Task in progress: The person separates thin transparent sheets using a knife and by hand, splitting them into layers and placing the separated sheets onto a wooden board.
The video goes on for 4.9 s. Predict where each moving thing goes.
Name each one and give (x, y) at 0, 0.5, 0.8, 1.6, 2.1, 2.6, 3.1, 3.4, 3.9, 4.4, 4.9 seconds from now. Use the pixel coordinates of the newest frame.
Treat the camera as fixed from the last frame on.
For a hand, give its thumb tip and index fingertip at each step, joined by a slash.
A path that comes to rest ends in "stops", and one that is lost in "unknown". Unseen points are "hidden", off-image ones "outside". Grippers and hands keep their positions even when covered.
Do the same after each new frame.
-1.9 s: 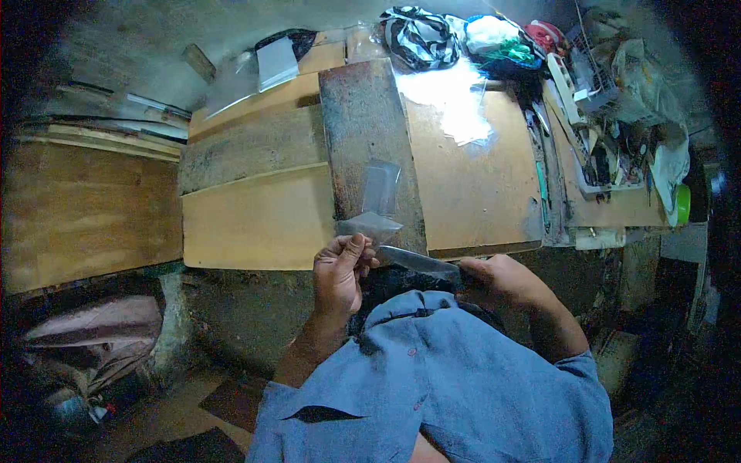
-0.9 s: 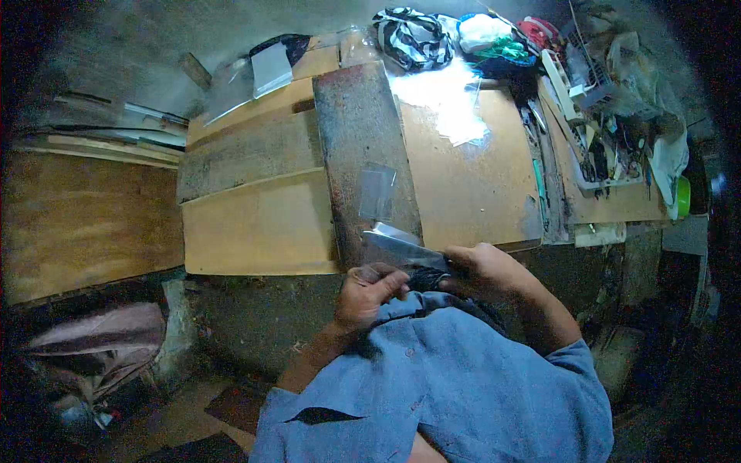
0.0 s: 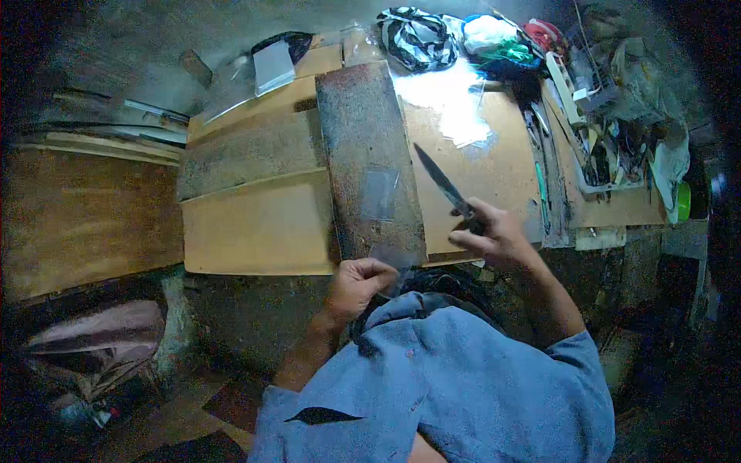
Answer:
dark-handled knife: (453, 196) (392, 149) (475, 126) (510, 131) (535, 159) (483, 219) (474, 227) (476, 224) (477, 221) (476, 223) (455, 226)
thin transparent plastic sheet: (391, 262) (374, 192) stops
thin transparent plastic sheet: hidden hidden hidden (474, 139) (491, 158) (430, 256) (422, 270) (423, 263) (423, 259) (407, 263) (412, 270)
left hand: (393, 279)/(396, 280) (364, 249)/(332, 228) (359, 258)/(329, 236) (364, 259)/(347, 237) (382, 256)/(375, 237) (404, 256)/(411, 262) (397, 274)/(397, 272) (398, 276)/(396, 270) (389, 278)/(394, 274) (382, 266)/(378, 244) (400, 270)/(403, 270)
right hand: (457, 236)/(461, 216) (384, 185)/(393, 167) (457, 144)/(470, 144) (493, 141)/(496, 145) (515, 161)/(515, 162) (458, 246)/(460, 240) (448, 262)/(449, 253) (451, 263)/(453, 255) (451, 257)/(447, 242) (441, 264)/(446, 231) (429, 273)/(431, 239)

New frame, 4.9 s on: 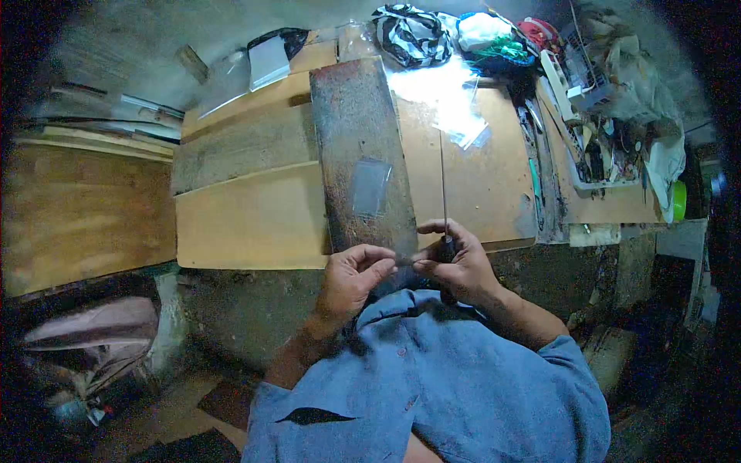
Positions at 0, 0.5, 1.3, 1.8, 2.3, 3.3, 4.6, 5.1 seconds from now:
dark-handled knife: (446, 218) (445, 218) (442, 274) (425, 263) (441, 221) (432, 206) (423, 260) (404, 256)
thin transparent plastic sheet: (403, 262) (407, 263) (370, 236) (382, 239) (399, 283) (395, 253) (363, 238) (386, 267)
left hand: (391, 262)/(394, 262) (395, 258)/(400, 269) (358, 232)/(364, 252) (387, 262)/(388, 264) (394, 303)/(393, 307) (383, 259)/(387, 261) (355, 252)/(360, 256) (391, 279)/(392, 281)
right hand: (420, 264)/(422, 230) (424, 266)/(421, 240) (465, 297)/(471, 278) (444, 284)/(450, 269) (454, 251)/(463, 239) (411, 249)/(420, 228) (449, 290)/(447, 268) (430, 279)/(429, 258)

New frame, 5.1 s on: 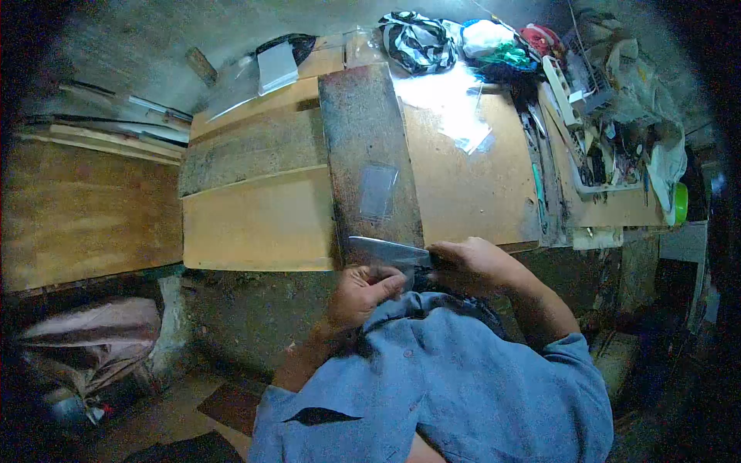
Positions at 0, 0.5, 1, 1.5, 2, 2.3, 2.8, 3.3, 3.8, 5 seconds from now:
dark-handled knife: (411, 256) (435, 200) (403, 145) (499, 134) (499, 136) (514, 150) (461, 213) (438, 227) (432, 219) (455, 221)
thin transparent plastic sheet: (394, 265) (393, 259) (377, 192) stops
thin transparent plastic sheet: hidden hidden hidden hidden (470, 142) (475, 148) (426, 242) (417, 262) (413, 267) (403, 268)
left hand: (399, 279)/(399, 281) (394, 276)/(394, 280) (359, 258)/(336, 237) (362, 261)/(344, 238) (364, 263)/(352, 242) (374, 261)/(366, 240) (413, 252)/(412, 243) (401, 259)/(404, 265) (397, 264)/(402, 266) (401, 275)/(398, 274)
right hand: (436, 278)/(436, 258) (424, 238)/(424, 218) (396, 175)/(403, 158) (477, 140)/(493, 146) (487, 145)/(495, 148) (495, 154)/(498, 157) (440, 246)/(444, 241) (442, 232)/(430, 225) (431, 244)/(420, 229) (427, 264)/(439, 238)

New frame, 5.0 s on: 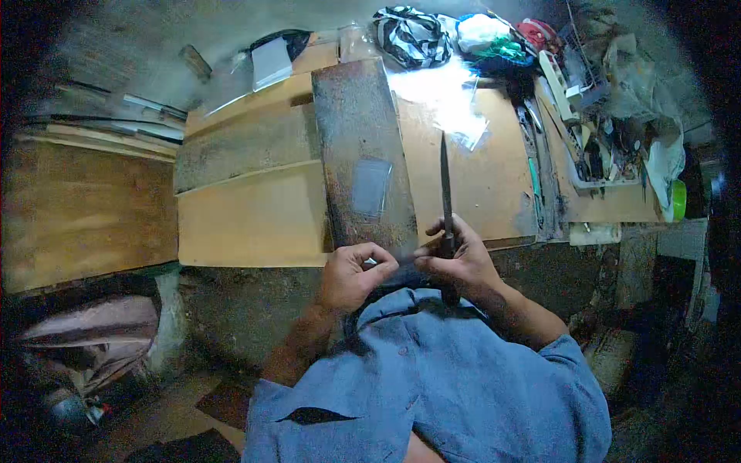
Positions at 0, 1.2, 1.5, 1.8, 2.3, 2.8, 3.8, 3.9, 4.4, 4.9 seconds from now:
dark-handled knife: (448, 215) (447, 252) (437, 270) (433, 269) (433, 267) (435, 261) (449, 270) (445, 269) (416, 263) (420, 206)
thin transparent plastic sheet: (396, 263) (383, 240) (372, 235) (368, 240) (379, 264) (381, 251) (388, 263) (392, 255) (400, 269) (401, 245)
left hand: (394, 270)/(391, 269) (368, 239)/(373, 255) (355, 234)/(363, 250) (360, 239)/(367, 252) (370, 248)/(373, 256) (375, 248)/(375, 262) (378, 247)/(378, 265) (386, 255)/(384, 269) (406, 289)/(405, 291) (394, 243)/(397, 246)
right hand: (420, 260)/(432, 233) (460, 276)/(458, 257) (461, 297)/(459, 277) (454, 290)/(451, 271) (453, 288)/(446, 266) (460, 284)/(450, 262) (473, 291)/(469, 271) (469, 290)/(464, 271) (444, 279)/(441, 265) (409, 253)/(413, 228)

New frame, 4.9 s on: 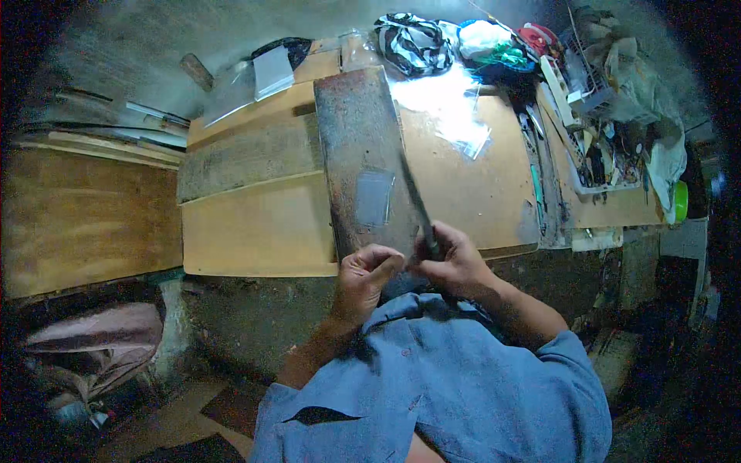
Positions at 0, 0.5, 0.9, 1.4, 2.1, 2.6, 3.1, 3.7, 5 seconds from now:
dark-handled knife: (424, 220) (439, 206) (444, 223) (432, 273) (434, 273) (443, 272) (425, 268) (406, 264) (499, 142)
thin transparent plastic sheet: (405, 258) (401, 254) (385, 252) (370, 245) (374, 256) (386, 266) (395, 258) (398, 276) (374, 198)
left hand: (398, 256)/(401, 259) (400, 270)/(402, 271) (370, 252)/(375, 259) (358, 251)/(364, 256) (388, 288)/(389, 289) (397, 301)/(398, 296) (395, 273)/(398, 269) (405, 289)/(404, 290) (371, 253)/(365, 235)
right hand: (413, 266)/(416, 242) (420, 244)/(429, 218) (449, 248)/(447, 234) (458, 294)/(448, 274) (457, 289)/(453, 271) (466, 290)/(459, 270) (450, 286)/(444, 268) (435, 279)/(429, 261) (479, 149)/(493, 152)

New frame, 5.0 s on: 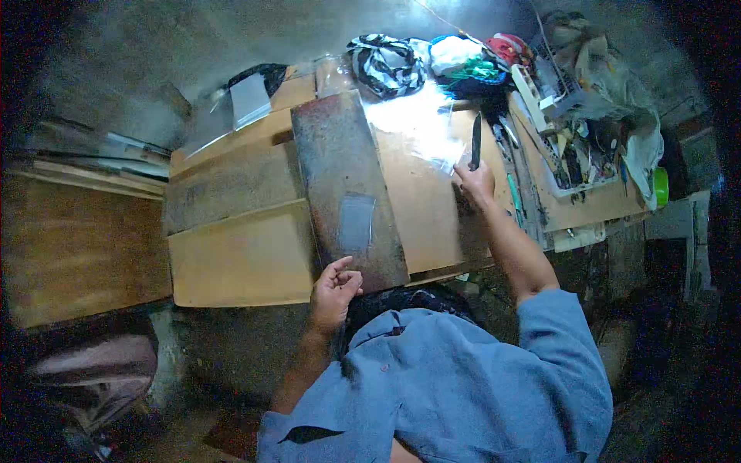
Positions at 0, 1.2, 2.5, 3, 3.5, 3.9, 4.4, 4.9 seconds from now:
dark-handled knife: (475, 156) (480, 160) (408, 228) (413, 233) (421, 234) (423, 230) (433, 231) (427, 233)
thin transparent plastic sheet: hidden (450, 159) (374, 270) (365, 272) (378, 274) (374, 271) (382, 273) (395, 276)
left hand: (358, 277)/(350, 259) (368, 266)/(366, 250) (362, 263)/(351, 252) (354, 267)/(346, 257) (352, 270)/(340, 254) (360, 275)/(337, 250) (363, 274)/(355, 261) (382, 285)/(381, 273)
right hand: (455, 165)/(469, 165) (463, 170)/(463, 169) (402, 280)/(401, 263) (396, 274)/(398, 261) (399, 277)/(402, 256) (404, 269)/(403, 250) (408, 266)/(411, 243) (408, 263)/(411, 262)

